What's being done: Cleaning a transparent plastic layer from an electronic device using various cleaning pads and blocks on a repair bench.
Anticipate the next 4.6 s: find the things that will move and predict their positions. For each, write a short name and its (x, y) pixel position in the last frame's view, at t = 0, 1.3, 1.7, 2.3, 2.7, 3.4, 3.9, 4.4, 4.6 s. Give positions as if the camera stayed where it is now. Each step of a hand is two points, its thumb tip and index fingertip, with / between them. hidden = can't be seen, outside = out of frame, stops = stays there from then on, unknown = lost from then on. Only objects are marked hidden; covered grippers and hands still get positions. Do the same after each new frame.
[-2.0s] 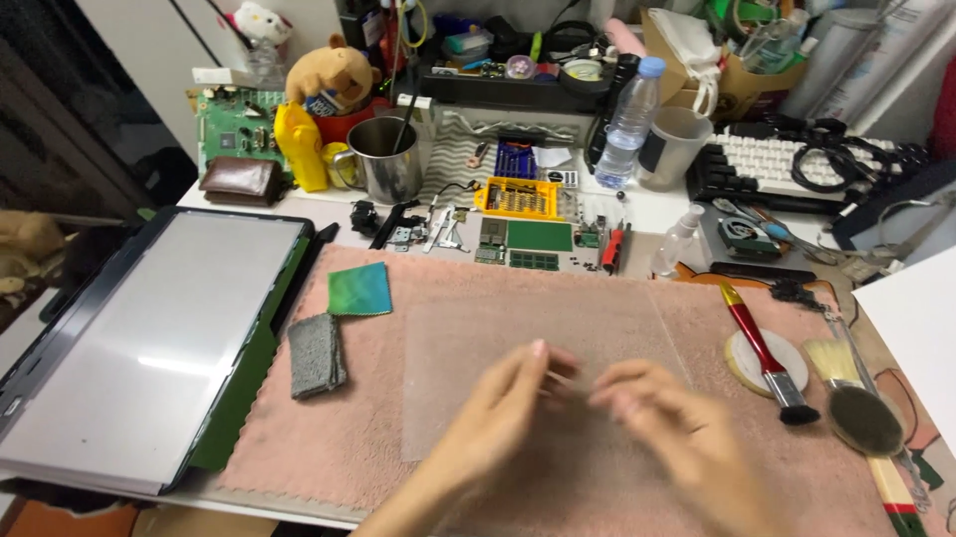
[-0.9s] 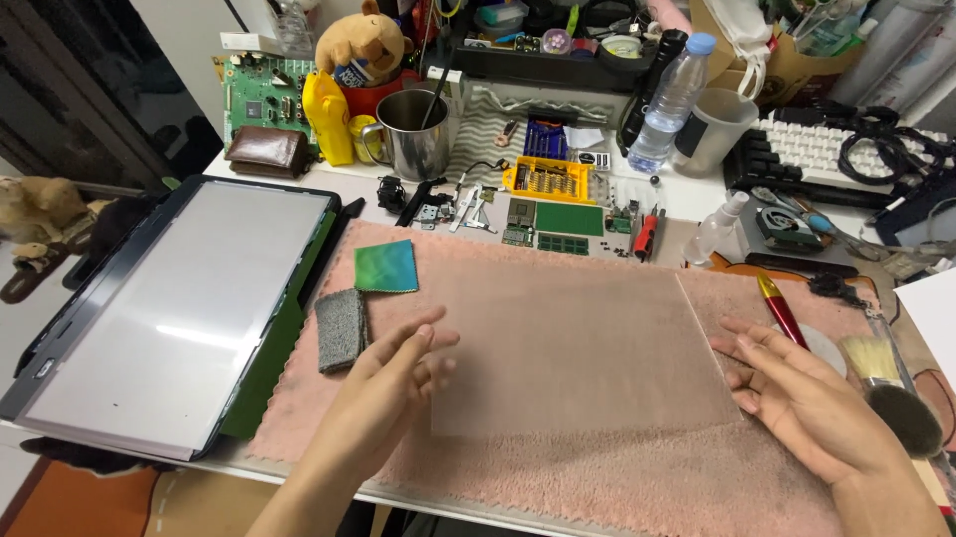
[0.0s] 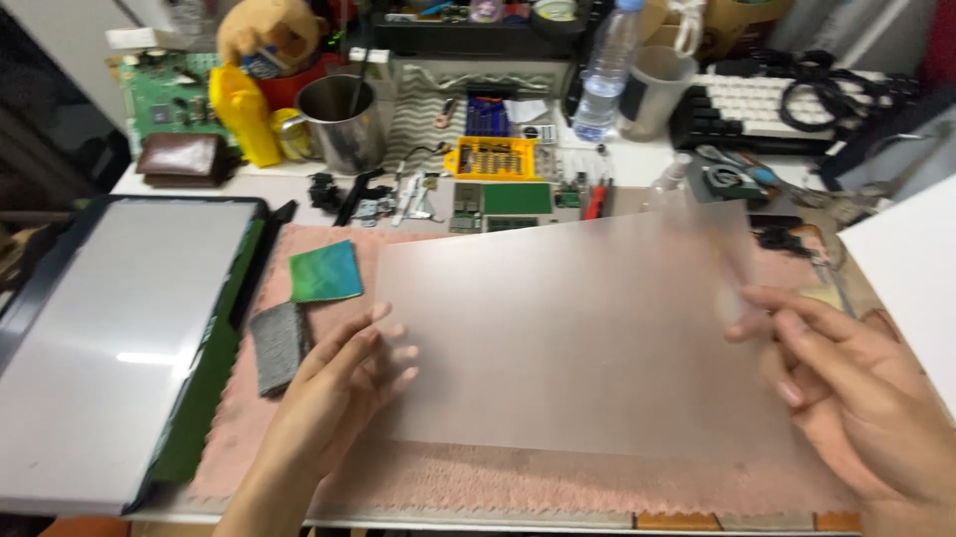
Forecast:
translucent plastic sheet: (560, 336) (511, 362) (568, 374) (572, 385) (542, 368) (530, 377) (536, 377) (540, 372) (541, 367)
round white and yellow cleaning pad: (756, 317) (756, 317) (745, 319) (744, 322) (648, 314) (358, 322) (354, 327) (348, 372) (373, 345)
left hand: (370, 332)/(387, 307) (357, 283)/(380, 254) (370, 291)/(385, 263) (367, 296)/(382, 273) (372, 304)/(391, 277) (344, 304)/(397, 274) (364, 314)/(396, 279) (367, 312)/(408, 278) (375, 305)/(410, 274)
right hand: (788, 321)/(746, 294) (816, 342)/(840, 314) (726, 323)/(735, 264) (736, 320)/(742, 273) (648, 328)/(676, 258) (392, 336)/(385, 302) (379, 344)/(367, 303) (377, 394)/(364, 366) (397, 363)/(392, 328)

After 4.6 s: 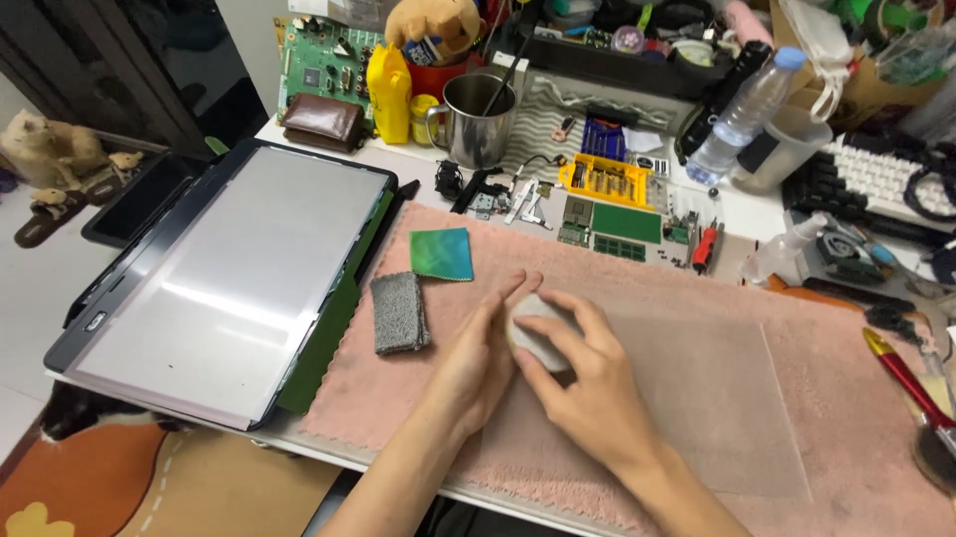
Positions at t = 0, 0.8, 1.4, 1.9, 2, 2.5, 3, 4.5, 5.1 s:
translucent plastic sheet: (645, 391) (647, 376) (652, 380) (654, 384) (653, 385) (644, 398) (633, 399) (630, 385) (615, 391)
round white and yellow cleaning pad: (541, 331) (530, 394) (551, 438) (547, 347) (527, 357) (536, 331) (572, 358) (596, 412) (643, 364)
right hand: (517, 354)/(517, 320) (515, 432)/(508, 398) (546, 475)/(540, 454) (533, 369)/(531, 345) (508, 376)/(502, 352) (513, 355)/(527, 323) (555, 378)/(566, 343) (581, 446)/(587, 407) (633, 387)/(636, 363)

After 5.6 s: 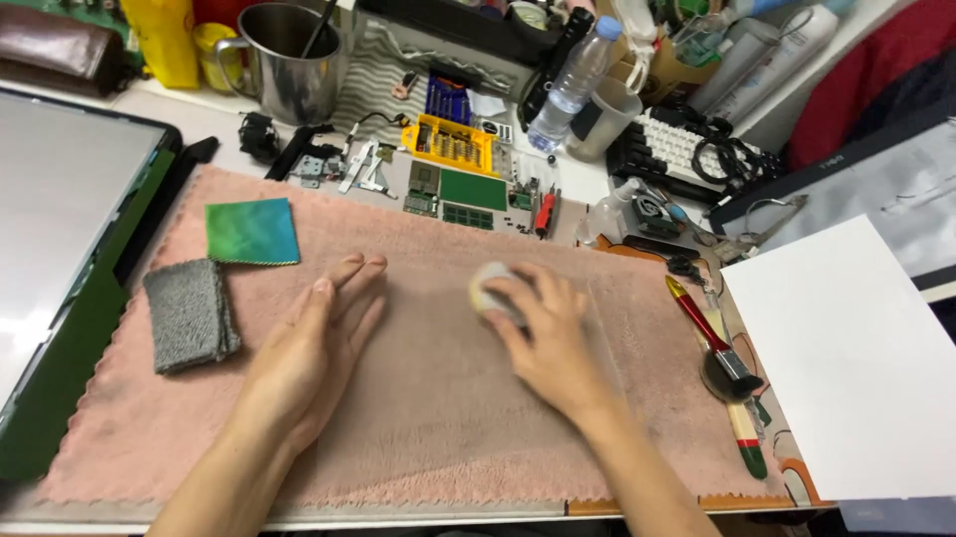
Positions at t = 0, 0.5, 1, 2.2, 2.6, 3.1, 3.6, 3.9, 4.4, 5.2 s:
translucent plastic sheet: (463, 373) (470, 362) (459, 357) (478, 374) (497, 370) stops
round white and yellow cleaning pad: (500, 295) (518, 322) (571, 405) (598, 333) (440, 292) (435, 298) (534, 306) (367, 314) (593, 326) (587, 341)
left hand: (323, 282)/(360, 261) (331, 280)/(363, 256) (322, 278)/(350, 253) (322, 289)/(351, 262) (318, 276)/(365, 265) (306, 265)/(370, 260) (310, 257)/(369, 253) (294, 266)/(369, 259) (336, 294)/(377, 259) (350, 290)/(370, 259)
right hand: (487, 321)/(485, 286) (504, 349)/(487, 325) (565, 440)/(551, 422) (584, 350)/(583, 329) (425, 308)/(417, 276) (416, 319)/(405, 284) (519, 313)/(517, 288) (342, 344)/(330, 299) (579, 337)/(586, 304) (572, 355)/(576, 322)

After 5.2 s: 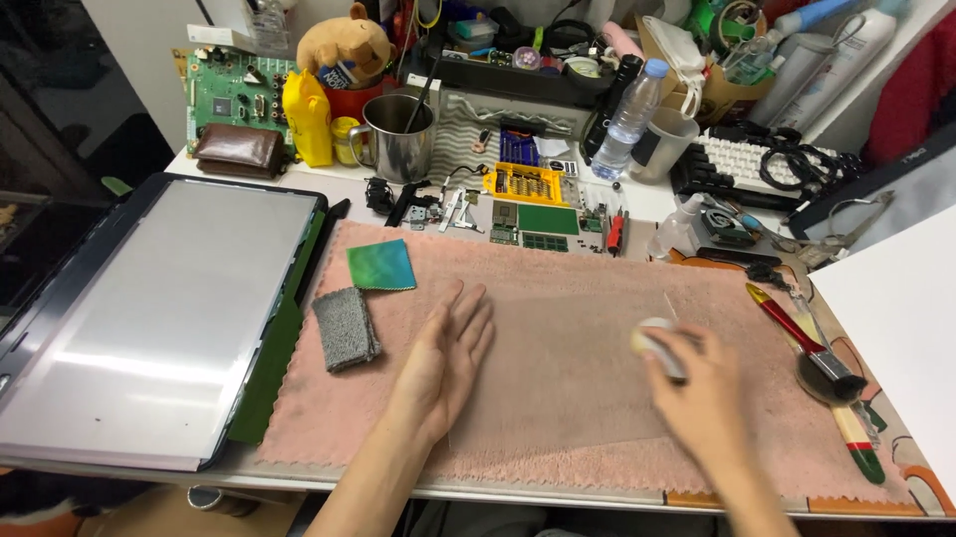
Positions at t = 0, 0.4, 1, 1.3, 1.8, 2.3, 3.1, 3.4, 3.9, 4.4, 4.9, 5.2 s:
translucent plastic sheet: (575, 370) (579, 369) (568, 369) (578, 366) (574, 371) (580, 358) (611, 326) (641, 345) (637, 346) (577, 366) (554, 369) (551, 369)
round white and yellow cleaning pad: (659, 346) (543, 351) (657, 360) (584, 362) (607, 381) (568, 396) (814, 342) (769, 340) (772, 347) (561, 393) (677, 397) (626, 355)
left hand: (447, 307)/(459, 283) (444, 304)/(458, 283) (438, 306)/(456, 284) (435, 304)/(458, 284) (437, 308)/(454, 284) (437, 307)/(454, 285) (425, 279)/(434, 264) (434, 288)/(454, 255) (426, 288)/(444, 259) (430, 292)/(452, 267) (430, 297)/(450, 271) (429, 298)/(439, 272)
right hand: (645, 359)/(646, 330) (527, 370)/(527, 339) (642, 378)/(645, 347) (573, 384)/(574, 360) (596, 405)/(593, 376) (552, 423)/(551, 399) (817, 347)/(829, 335) (769, 335)/(786, 301) (795, 335)/(796, 332) (553, 445)/(554, 409) (669, 441)/(651, 408) (614, 390)/(610, 358)

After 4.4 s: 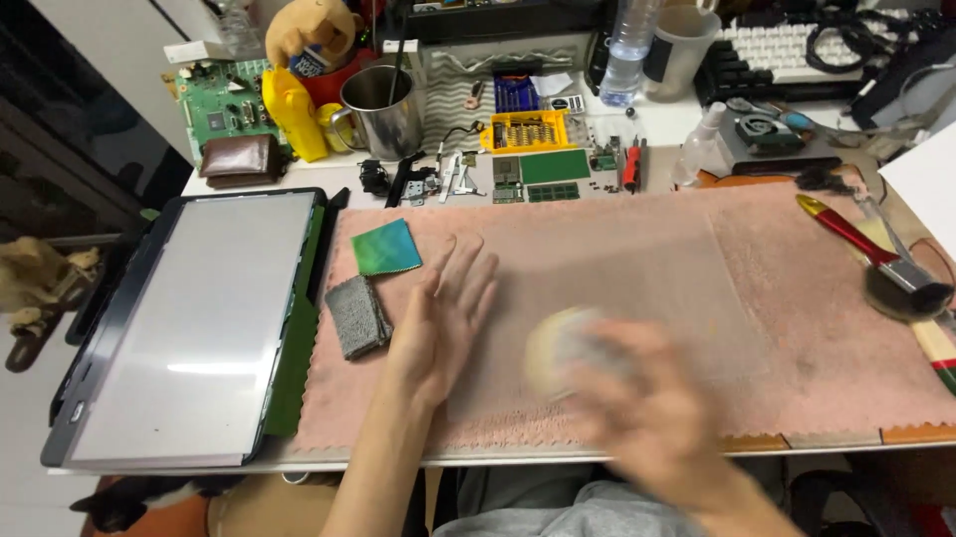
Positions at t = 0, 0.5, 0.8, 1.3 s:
translucent plastic sheet: (597, 321) (575, 327) (575, 326) (566, 324)
round white and yellow cleaning pad: (575, 354) (717, 338) (645, 304) (652, 319)
right hand: (574, 407)/(567, 372) (712, 386)/(688, 354) (637, 342)/(627, 309) (652, 365)/(633, 332)

